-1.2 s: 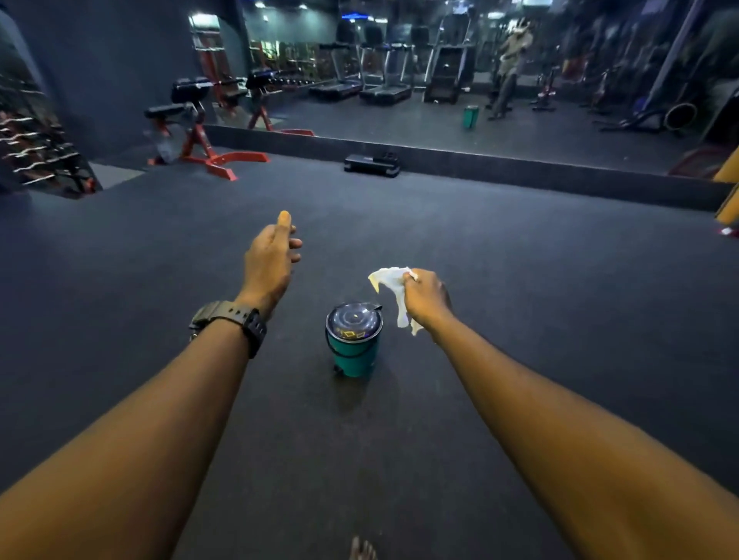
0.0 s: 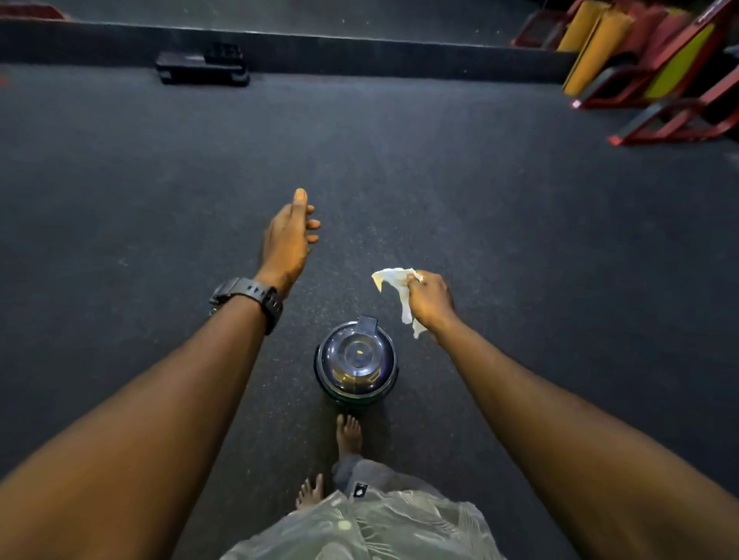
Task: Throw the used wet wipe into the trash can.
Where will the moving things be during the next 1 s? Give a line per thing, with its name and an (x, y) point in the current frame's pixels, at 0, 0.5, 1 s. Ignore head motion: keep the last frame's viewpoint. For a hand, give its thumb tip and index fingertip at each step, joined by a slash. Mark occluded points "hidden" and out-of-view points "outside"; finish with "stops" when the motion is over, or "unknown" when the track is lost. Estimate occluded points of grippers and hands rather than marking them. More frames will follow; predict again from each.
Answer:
white used wet wipe: (397, 285) (384, 255) (385, 243)
left hand: (299, 192)/(317, 214) (302, 162)/(318, 185) (318, 163)/(333, 184)
right hand: (412, 275)/(405, 279) (397, 248)/(390, 252) (399, 236)/(392, 241)

